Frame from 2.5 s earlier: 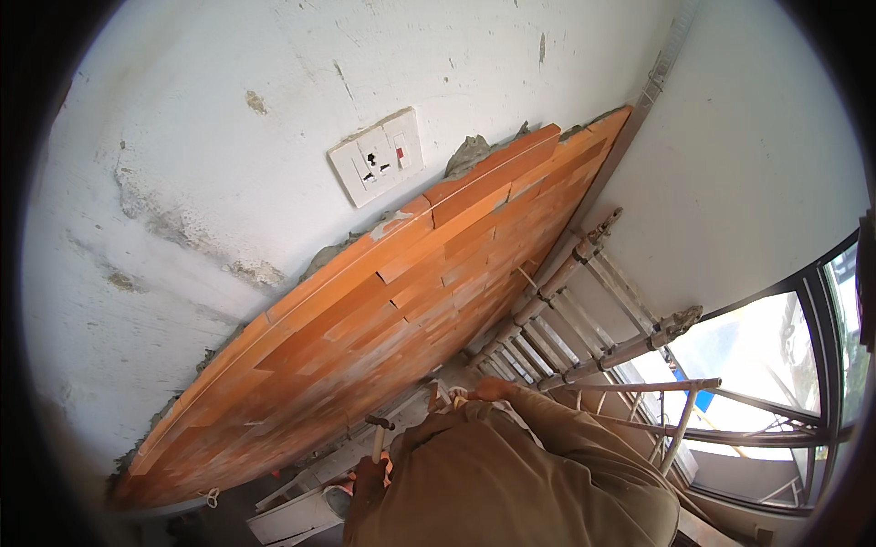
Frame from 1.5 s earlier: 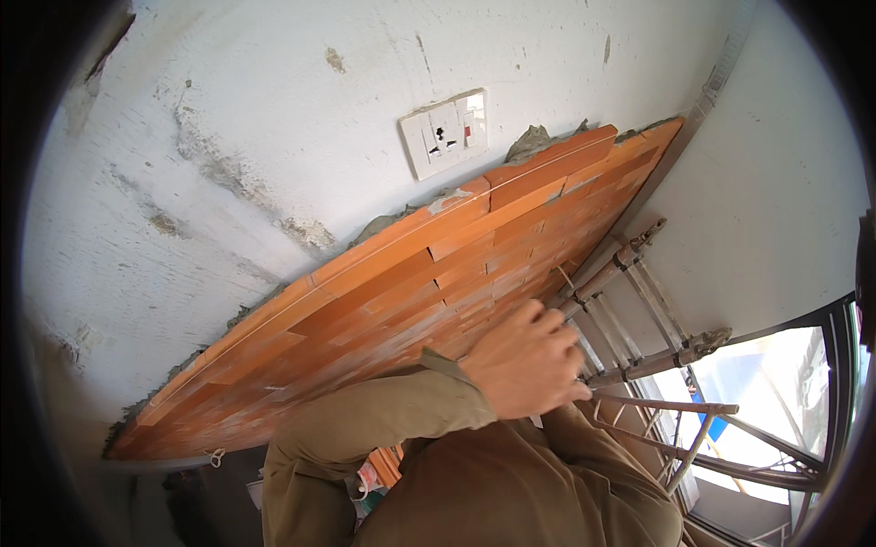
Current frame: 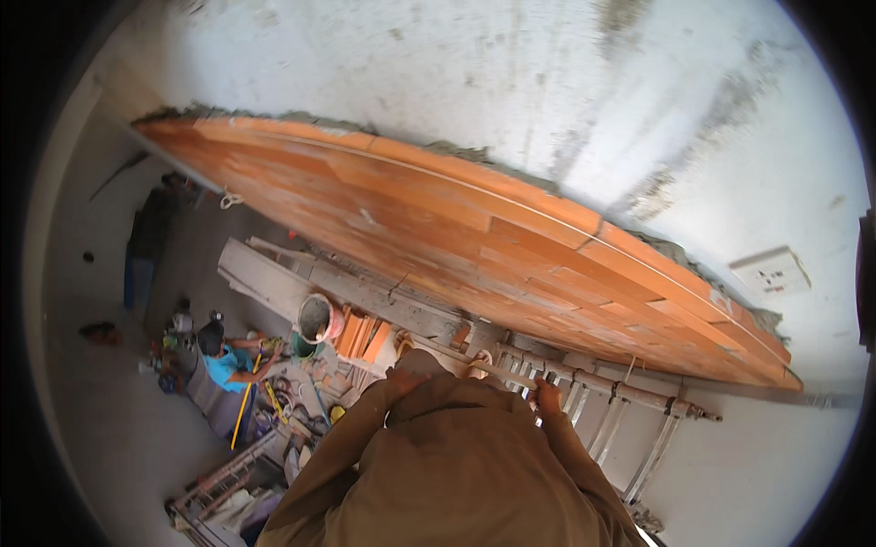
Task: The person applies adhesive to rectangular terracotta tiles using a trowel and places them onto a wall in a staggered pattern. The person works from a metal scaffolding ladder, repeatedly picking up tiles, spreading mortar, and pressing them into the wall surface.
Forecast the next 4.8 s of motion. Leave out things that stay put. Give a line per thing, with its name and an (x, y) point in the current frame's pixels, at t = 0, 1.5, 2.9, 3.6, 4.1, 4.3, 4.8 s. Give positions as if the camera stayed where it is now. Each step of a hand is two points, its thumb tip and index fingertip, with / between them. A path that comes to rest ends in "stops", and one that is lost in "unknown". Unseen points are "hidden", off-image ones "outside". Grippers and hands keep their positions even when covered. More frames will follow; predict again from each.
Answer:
hammer with pale handle: (512, 377) (392, 362) stops
short terracotta tile offcut: hidden hidden hidden (358, 324) (364, 323) (371, 316) (383, 328)
left hand: (426, 382)/(412, 377) (413, 405)/(398, 399) (395, 404)/(387, 403) (386, 400)/(378, 398) (390, 401)/(382, 400) (394, 404)/(386, 403) (403, 407)/(394, 404)
right hand: (533, 379)/(529, 387) (398, 347)/(404, 342) (360, 330)/(366, 332) (353, 323)/(360, 322) (361, 319)/(364, 316) (372, 306)/(375, 304) (390, 324)/(390, 323)

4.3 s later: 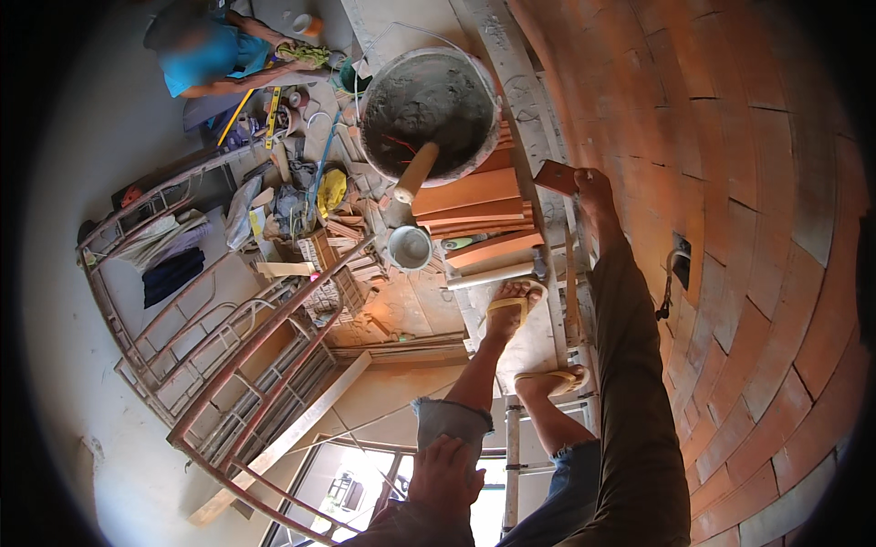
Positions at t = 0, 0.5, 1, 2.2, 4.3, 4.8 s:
short terracotta tile offcut: (557, 178) (559, 224) (541, 179) (508, 177) hidden hidden
long rectangular terracotta tile: (465, 191) (465, 191) (465, 191) (472, 212) outside outside
left hand: (482, 473)/(470, 450) (488, 472)/(477, 450) (492, 473)/(477, 452) (492, 473)/(478, 452) outside outside
right hand: (577, 170)/(580, 168) (577, 238)/(576, 232) (560, 197)/(558, 190) (517, 170)/(520, 164) (625, 530)/(623, 516) (559, 525)/(546, 501)

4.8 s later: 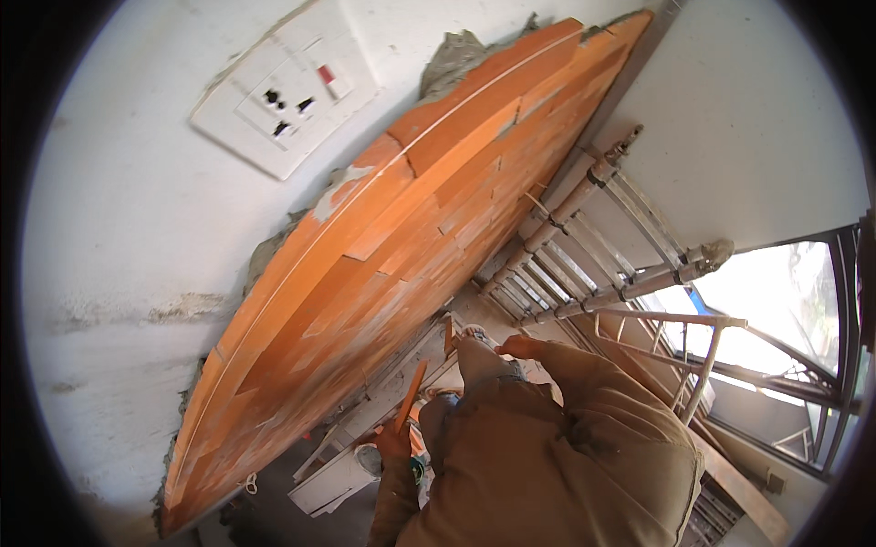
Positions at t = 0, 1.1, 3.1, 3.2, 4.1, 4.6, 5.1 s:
long rectangular terracotta tile: (409, 398) (387, 391) outside outside (597, 13) (589, 17) (585, 19)
left hand: (409, 424)/(401, 423) (390, 399)/(381, 400) outside outside (560, 8)/(544, 8) (558, 15)/(539, 6) (551, 13)/(538, 12)
right hand: (493, 353)/(503, 352) (570, 356)/(571, 360) outside outside outside outside (613, 1)/outside

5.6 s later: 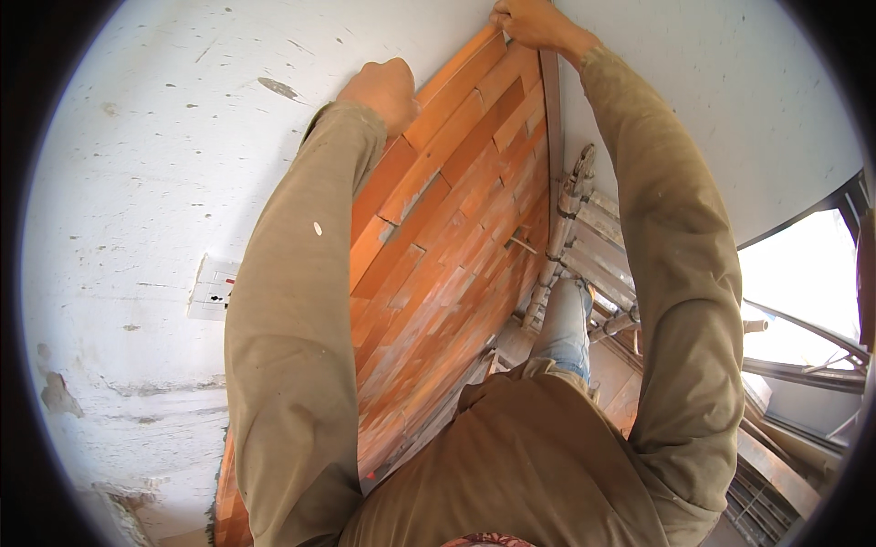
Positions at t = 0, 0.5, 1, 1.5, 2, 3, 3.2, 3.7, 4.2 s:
long rectangular terracotta tile: (450, 82) (449, 84) (453, 82) (442, 50) (422, 8) (441, 76) (444, 87) (443, 101) (442, 103)
left hand: (406, 100)/(397, 106) (408, 96)/(395, 106) (429, 97)/(408, 87) (423, 83)/(401, 88) (419, 15)/(398, 19) (379, 95)/(378, 92) (389, 100)/(391, 100) (397, 115)/(392, 120) (396, 118)/(391, 117)
right hand: (497, 20)/(499, 13) (489, 17)/(497, 15) (487, 16)/(501, 14) outside outside (468, 42)/(458, 40) (468, 51)/(462, 51) (466, 63)/(461, 68) (468, 65)/(462, 67)

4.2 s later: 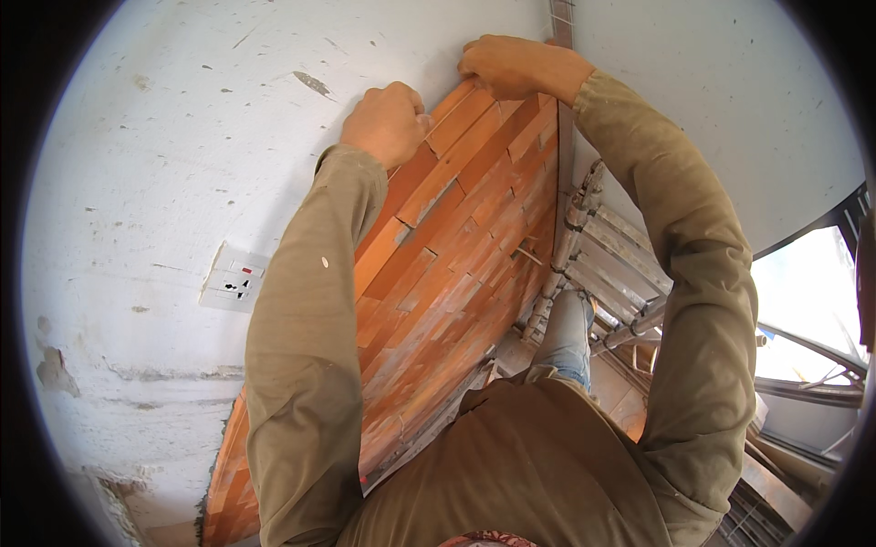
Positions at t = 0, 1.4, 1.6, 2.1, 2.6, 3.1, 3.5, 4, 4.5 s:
long rectangular terracotta tile: (463, 112) (458, 60) (426, 32) (445, 268) (478, 254) (500, 170) (505, 113) (483, 105) (482, 97)
left hand: (419, 123)/(414, 121) (425, 94)/(418, 92) (411, 76)/(392, 62) (417, 302)/(404, 288) (437, 289)/(440, 281) (473, 221)/(457, 202) (451, 144)/(434, 126) (422, 103)/(418, 98) (434, 98)/(429, 101)
right hand: (489, 77)/(483, 78) (491, 27)/(475, 29) outside (516, 215)/(495, 182) (531, 229)/(529, 216) (529, 157)/(532, 135) (527, 108)/(526, 93) (514, 92)/(520, 80) (511, 83)/(509, 74)

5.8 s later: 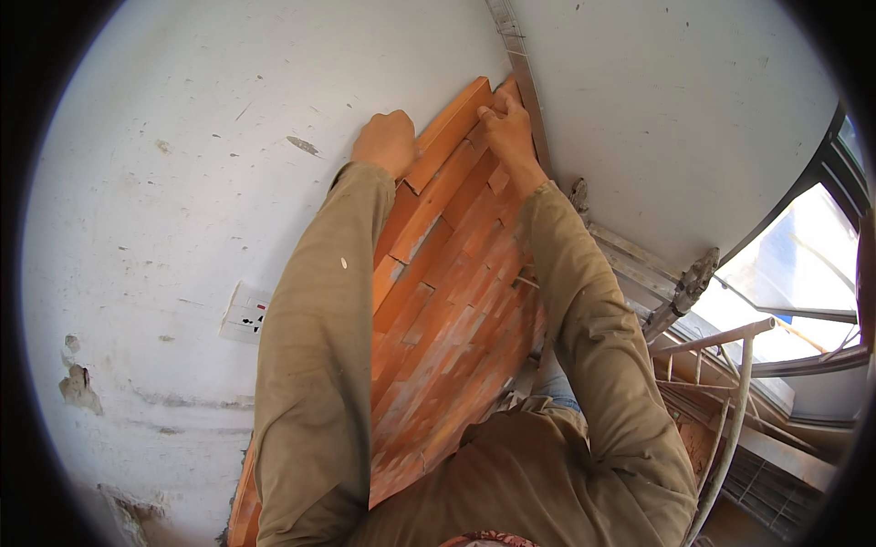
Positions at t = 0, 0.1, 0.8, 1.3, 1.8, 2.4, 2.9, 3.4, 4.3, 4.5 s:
long rectangular terracotta tile: (446, 134) (445, 134) (442, 137) (442, 139) (443, 138) (444, 140) (450, 112) (403, 162) (457, 417) (470, 418)
left hand: (412, 152)/(400, 150) (414, 151)/(401, 149) (409, 156)/(396, 148) (413, 160)/(399, 154) (413, 159)/(398, 155) (418, 144)/(404, 152) (423, 138)/(413, 146) (395, 234)/(375, 227) (527, 460)/(532, 464) (544, 465)/(553, 467)
right hand: (480, 108)/(495, 94) (482, 96)/(497, 80) (475, 94)/(484, 81) (475, 94)/(483, 83) (474, 94)/(483, 83) (478, 95)/(483, 83) (492, 87)/(510, 71) (490, 173)/(500, 97) (481, 422)/(446, 410) (489, 415)/(454, 412)

